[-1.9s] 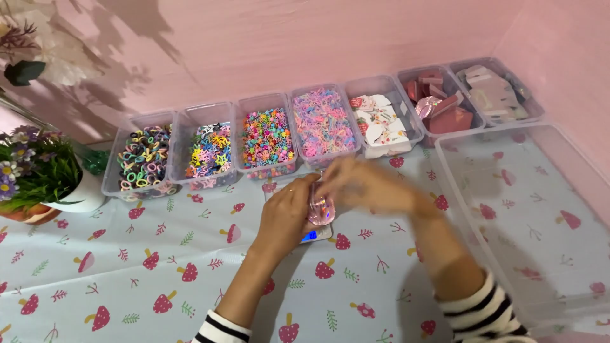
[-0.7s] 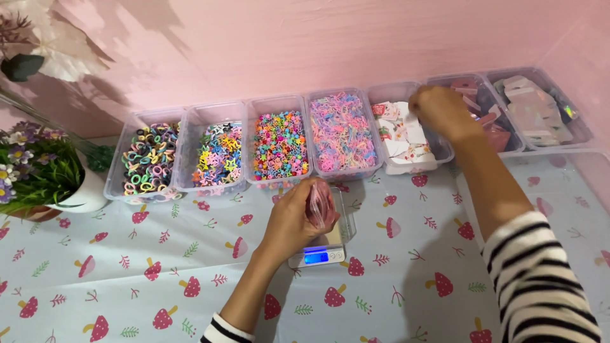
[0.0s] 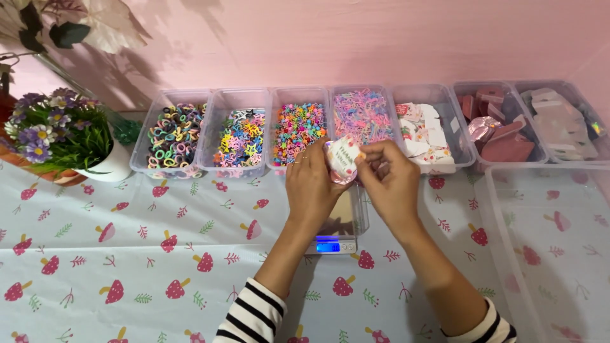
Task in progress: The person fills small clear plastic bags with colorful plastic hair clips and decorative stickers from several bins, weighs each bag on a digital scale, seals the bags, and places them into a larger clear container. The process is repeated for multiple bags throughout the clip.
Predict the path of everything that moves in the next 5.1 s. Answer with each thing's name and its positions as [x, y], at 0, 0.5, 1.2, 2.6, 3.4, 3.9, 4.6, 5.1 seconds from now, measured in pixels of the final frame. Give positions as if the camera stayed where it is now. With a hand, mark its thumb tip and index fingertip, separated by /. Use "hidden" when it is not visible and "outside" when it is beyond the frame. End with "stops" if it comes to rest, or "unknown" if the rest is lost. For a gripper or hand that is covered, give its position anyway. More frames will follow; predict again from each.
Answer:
pink holographic zip pouch: [335, 167] [336, 179] [340, 180] [335, 191] [312, 184] [290, 180] [285, 176] [287, 176]
floral thank-you card: [345, 157] [342, 170] hidden hidden hidden hidden hidden hidden
bunch of pastel hair elastics: hidden hidden hidden hidden hidden hidden [374, 110] [323, 220]
left hand: [354, 178]/[326, 140] [356, 185]/[327, 148] [349, 191]/[333, 163] [345, 214]/[338, 163] [324, 202]/[307, 161] [303, 195]/[280, 159] [297, 191]/[276, 154] [303, 192]/[278, 154]
right hand: [359, 159]/[363, 149] [350, 169]/[354, 166] [345, 189]/[342, 184] [345, 207]/[334, 206] [368, 149]/[360, 136] [363, 135]/[359, 128] [373, 114]/[372, 106] [330, 213]/[320, 209]

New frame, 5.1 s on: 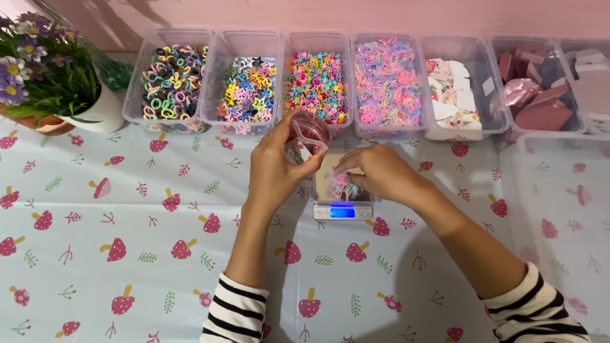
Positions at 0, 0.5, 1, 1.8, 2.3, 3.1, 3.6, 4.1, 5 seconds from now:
right hand: [349, 178]/[337, 174] [360, 157]/[354, 151] [385, 103]/[379, 97] [353, 166]/[342, 165] [357, 163]/[349, 160] [344, 179]/[339, 175] [351, 173]/[349, 171] [370, 142]/[365, 137] [387, 88]/[383, 82]

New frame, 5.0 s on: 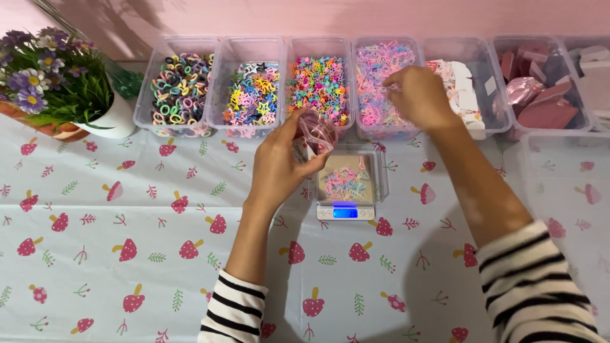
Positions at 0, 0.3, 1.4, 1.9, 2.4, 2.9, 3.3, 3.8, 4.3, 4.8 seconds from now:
pink holographic zip pouch: [316, 133] [314, 134] [335, 140] [339, 148] [340, 146] [342, 145] [346, 145] [346, 143] [347, 145] [339, 143]
bunch of pastel hair elastics: [345, 182] [344, 186] [342, 134] [340, 145] [342, 143] [343, 143] hidden hidden hidden hidden
left hand: [325, 152]/[309, 110] [327, 155]/[305, 108] [341, 163]/[322, 123] [345, 160]/[329, 124] [350, 162]/[334, 123] [352, 161]/[334, 120] [364, 160]/[349, 118] [359, 157]/[345, 115] [363, 162]/[347, 118] [354, 158]/[336, 120]
right hand: [388, 91]/[385, 85] [366, 191]/[330, 171] [349, 133]/[345, 125] [349, 142]/[342, 144] [347, 140]/[344, 134] [343, 137]/[342, 134] [359, 141]/[349, 96] [367, 155]/[345, 96] [371, 157]/[348, 108] [389, 127]/[376, 103]

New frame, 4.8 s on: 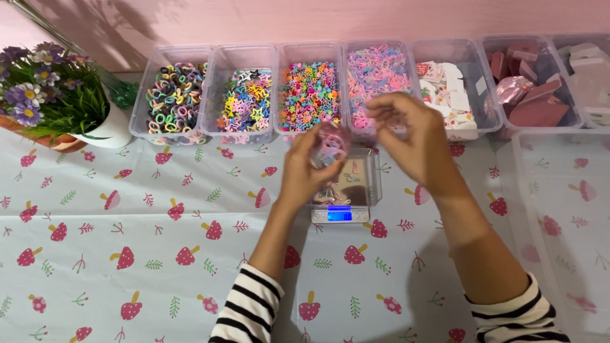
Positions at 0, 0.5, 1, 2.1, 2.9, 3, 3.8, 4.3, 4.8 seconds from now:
pink holographic zip pouch: [330, 146] [309, 145] [309, 145] [326, 150] [333, 151] [331, 150] [333, 151] [327, 148] [310, 144]
left hand: [346, 160]/[327, 124] [324, 160]/[302, 123] [323, 158]/[301, 121] [335, 169]/[320, 131] [345, 164]/[330, 123] [344, 162]/[327, 122] [346, 165]/[328, 123] [343, 160]/[318, 116] [327, 153]/[301, 114]
right hand: [376, 129]/[363, 106] [352, 176]/[342, 168] [336, 194]/[325, 179] [339, 146]/[335, 145] [345, 153]/[329, 113] [348, 154]/[332, 113] [338, 171]/[325, 117] [357, 140]/[341, 121] [349, 167]/[344, 164]

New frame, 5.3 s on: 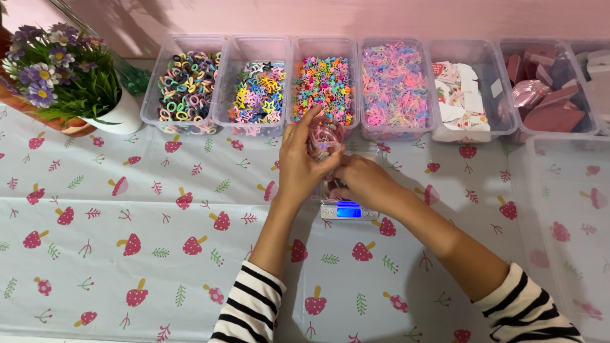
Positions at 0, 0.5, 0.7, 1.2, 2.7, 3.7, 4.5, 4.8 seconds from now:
pink holographic zip pouch: [325, 139] [324, 138] [324, 138] [325, 138] [342, 152] [340, 145] [348, 159] [349, 152]
left hand: [342, 150]/[319, 107] [341, 149]/[317, 108] [341, 149]/[319, 107] [341, 149]/[319, 107] [357, 165]/[339, 124] [358, 156]/[328, 107] [333, 133]/[342, 125] [328, 133]/[336, 124]
right hand: [332, 197]/[336, 185] [331, 203]/[336, 185] [332, 198]/[337, 186] [339, 191]/[338, 186] [349, 153]/[324, 113] [349, 148]/[352, 112] [351, 156]/[347, 149] [351, 145]/[346, 121]

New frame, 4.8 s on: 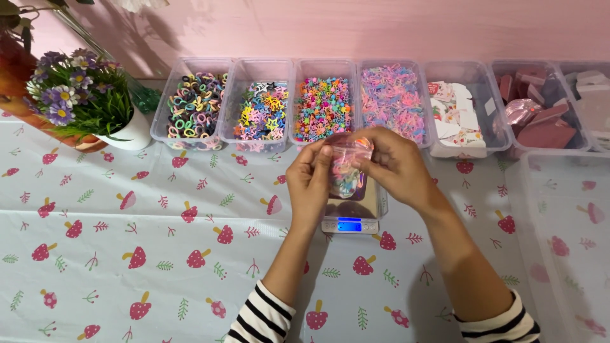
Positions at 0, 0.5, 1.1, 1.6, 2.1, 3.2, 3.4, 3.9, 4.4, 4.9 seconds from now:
pink holographic zip pouch: [348, 168] [352, 168] [351, 173] [351, 175] [417, 156] outside outside outside stops
pink holographic zip pouch: hidden hidden hidden hidden hidden [530, 136] [530, 136] [530, 136] [536, 136] [469, 111]
left hand: [328, 149]/[335, 141] [345, 156]/[343, 157] [347, 155]/[343, 165] [327, 147]/[337, 170] [364, 168]/[361, 146] [334, 155]/[334, 148] [333, 155]/[333, 148] [328, 155]/[329, 148] [329, 158]/[332, 149] [487, 175]/[478, 98]
right hand: [350, 161]/[345, 138] [356, 147]/[354, 154] [341, 152]/[345, 159] [357, 140]/[356, 166] [404, 139]/[408, 137] outside outside outside [560, 122]/[556, 114] [527, 104]/[519, 110]

